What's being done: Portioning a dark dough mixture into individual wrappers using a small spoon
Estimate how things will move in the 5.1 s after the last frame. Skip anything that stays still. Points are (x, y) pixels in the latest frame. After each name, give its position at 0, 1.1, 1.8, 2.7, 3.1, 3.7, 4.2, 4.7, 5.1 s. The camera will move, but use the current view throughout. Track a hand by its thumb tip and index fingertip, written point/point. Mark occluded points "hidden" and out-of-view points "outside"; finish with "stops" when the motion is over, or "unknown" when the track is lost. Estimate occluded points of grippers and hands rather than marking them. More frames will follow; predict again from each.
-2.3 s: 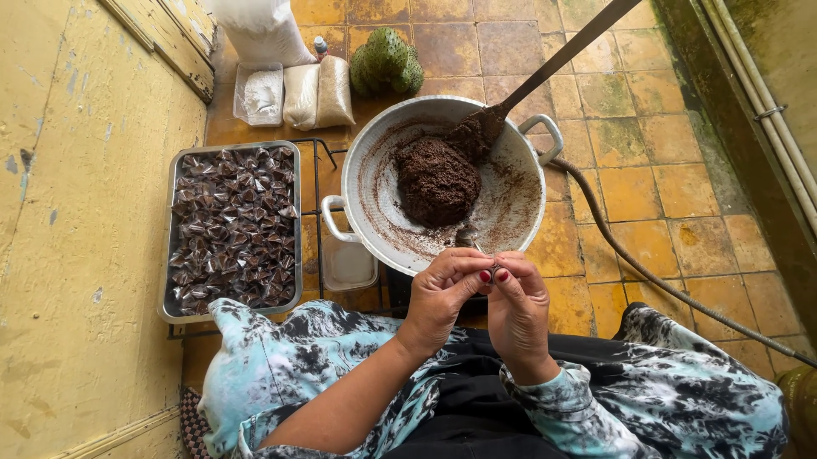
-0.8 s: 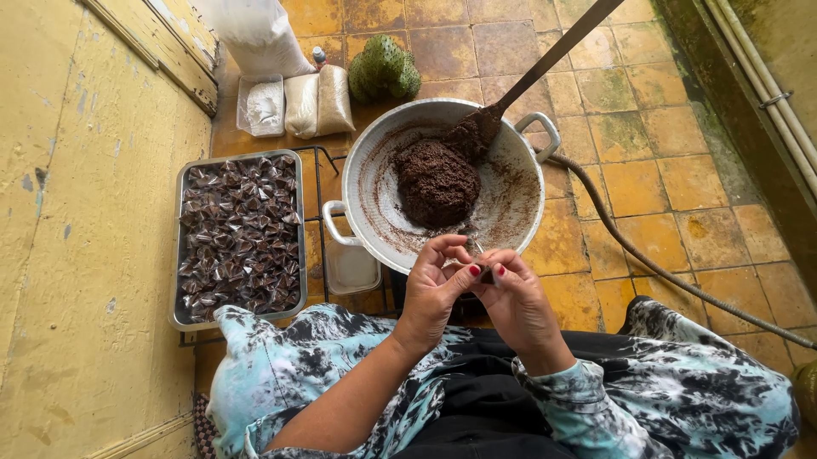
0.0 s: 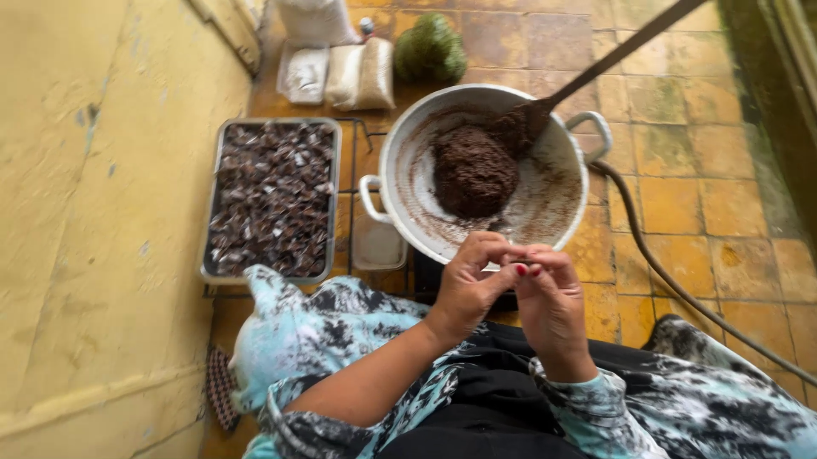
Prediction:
small metal spoon: (507, 236) (507, 236) (507, 236) (507, 237) (507, 238) (508, 217) (487, 211) stops
clear plastic dough wrapper: hidden hidden hidden (449, 228) (456, 198) (424, 160) (426, 164) stops
left hand: (522, 265)/(519, 247) (468, 313)/(472, 294) (473, 300)/(477, 290) (443, 235)/(443, 198) (433, 190)/(422, 147) (399, 165)/(409, 151) (407, 165)/(418, 152) stops
right hand: (536, 265)/(535, 257) (385, 244)/(376, 236) (408, 259)/(404, 254) (458, 234)/(465, 224) (503, 285)/(516, 257) (523, 246)/(523, 238) (512, 249)/(500, 227) (502, 246)/(490, 232) (505, 244)/(493, 224)

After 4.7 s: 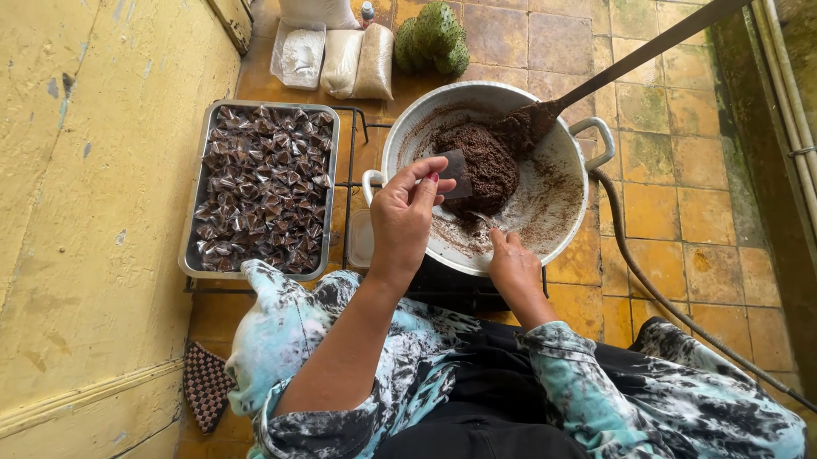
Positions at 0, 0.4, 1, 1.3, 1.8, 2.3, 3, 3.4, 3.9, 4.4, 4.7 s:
small metal spoon: (485, 221) (484, 217) (501, 233) (506, 233) (501, 234) (488, 237) (519, 219) (500, 220) (495, 222) (515, 218) (507, 221)
clear plastic dough wrapper: (453, 175) (452, 175) (454, 176) (457, 177) (454, 178) (451, 177) (462, 203) stops
left hand: (433, 175)/(446, 162) (432, 175)/(446, 163) (434, 177)/(448, 164) (437, 178)/(451, 163) (436, 182)/(450, 167) (437, 185)/(450, 166) (460, 212)/(454, 183) (457, 215)/(448, 182) (453, 217)/(444, 187) stops
right hand: (504, 253)/(492, 238) (506, 251)/(495, 230) (530, 252)/(515, 242) (532, 252)/(518, 243) (527, 252)/(513, 245) (510, 256)/(497, 247) (535, 254)/(529, 225) (509, 260)/(508, 235) (502, 267)/(504, 244) (522, 263)/(523, 240) (516, 264)/(515, 242)

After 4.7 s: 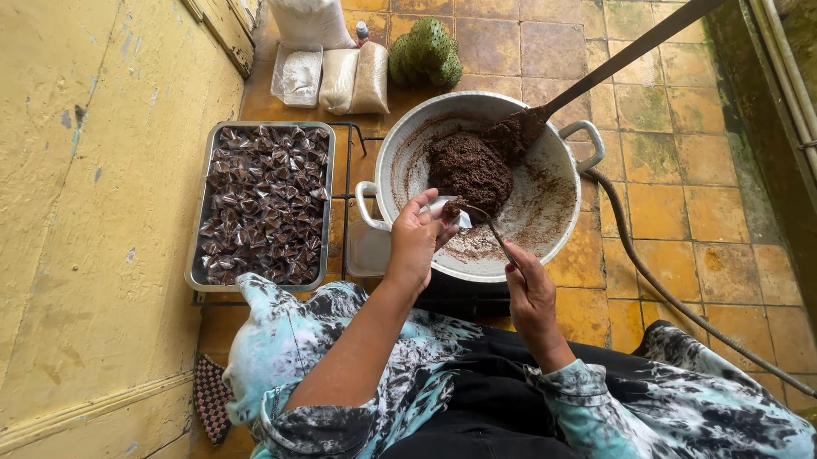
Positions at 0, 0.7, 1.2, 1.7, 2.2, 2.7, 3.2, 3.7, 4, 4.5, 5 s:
small metal spoon: (490, 223) (506, 217) (506, 226) (507, 237) stops
clear plastic dough wrapper: (449, 212) (453, 216) (479, 247) (489, 264) (503, 260) (503, 259) (516, 266) (523, 281) (522, 285) (516, 266) (510, 269)
left hand: (444, 227)/(435, 192) (440, 220)/(432, 195) (467, 239)/(466, 226) (475, 254)/(478, 248) (503, 268)/(504, 242) (502, 257)/(504, 241) (508, 260)/(516, 252) (516, 276)/(526, 267) (519, 281)/(527, 268) (508, 261)/(513, 247) (504, 258)/(511, 248)
right hand: (507, 266)/(506, 244) (534, 260)/(526, 238) (498, 261)/(494, 244) (509, 268)/(497, 245) (523, 267)/(511, 251) (516, 269)/(518, 264) (525, 271)/(526, 244) (547, 279)/(510, 236) (540, 278)/(510, 237) (535, 264)/(525, 259) (528, 261)/(522, 258)

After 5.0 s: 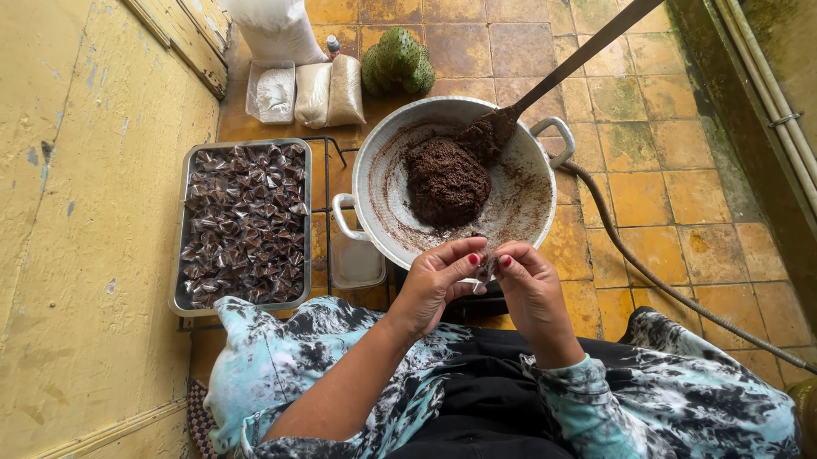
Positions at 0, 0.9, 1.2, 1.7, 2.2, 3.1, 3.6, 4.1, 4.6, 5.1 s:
right hand: (502, 258)/(496, 256) (495, 267)/(496, 246) (491, 266)/(490, 247) (498, 261)/(496, 249) (496, 260)/(494, 249) (500, 255)/(495, 252) (499, 258)/(497, 255) (497, 261)/(493, 256) (511, 251)/(491, 236) (497, 261)/(496, 255)

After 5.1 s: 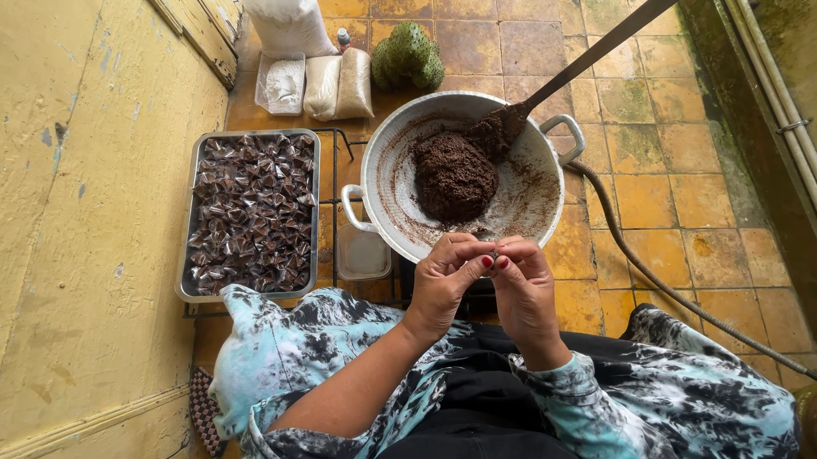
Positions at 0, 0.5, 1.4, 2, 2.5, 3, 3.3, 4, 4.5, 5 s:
clear plastic dough wrapper: (494, 256) (489, 260) (276, 286) hidden hidden hidden hidden hidden hidden hidden
clear plastic dough wrapper: hidden hidden hidden hidden hidden hidden hidden hidden (376, 241) (380, 259)
left hand: (490, 257)/(490, 244) (485, 262)/(483, 247) (457, 323)/(458, 313) unknown
right hand: (504, 256)/(503, 250) (500, 259)/(498, 254) (296, 281)/(285, 273) (387, 283)/(380, 279) (372, 261)/(362, 249) (367, 258)/(367, 254) (372, 253)/(369, 252) (366, 262)/(365, 265) (384, 276)/(356, 267) (393, 274)/(374, 238)

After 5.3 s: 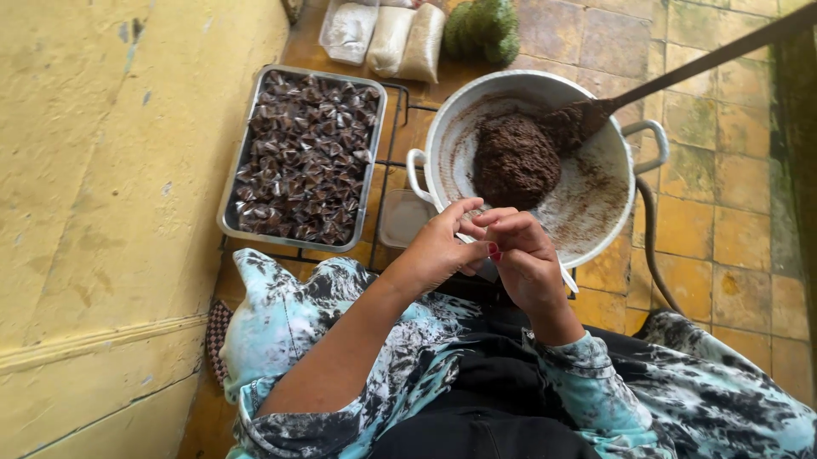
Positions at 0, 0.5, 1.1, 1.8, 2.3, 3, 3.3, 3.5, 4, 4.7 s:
small metal spoon: (569, 282) (550, 248) (529, 209) (514, 212) (522, 216) (528, 223) (522, 227) (518, 230) (529, 226) (581, 201)
clear plastic dough wrapper: (486, 252) (516, 195) (508, 185) (510, 187) (511, 190) (514, 192) (513, 192) (515, 193) (515, 194) (501, 195)
left hand: (497, 247)/(478, 201) (513, 195)/(512, 166) (498, 182)/(507, 171) (502, 181)/(513, 171) (504, 183)/(516, 174) (503, 182)/(518, 174) (502, 183)/(519, 174) (505, 184)/(520, 175) (497, 185)/(519, 178) (491, 206)/(498, 174)
right hand: (494, 258)/(497, 228) (551, 284)/(571, 261) (530, 236)/(531, 222) (516, 234)/(517, 225) (532, 234)/(531, 227) (540, 234)/(537, 231) (532, 244)/(531, 239) (528, 246)/(525, 244) (535, 242)/(535, 238) (608, 239)/(600, 224)

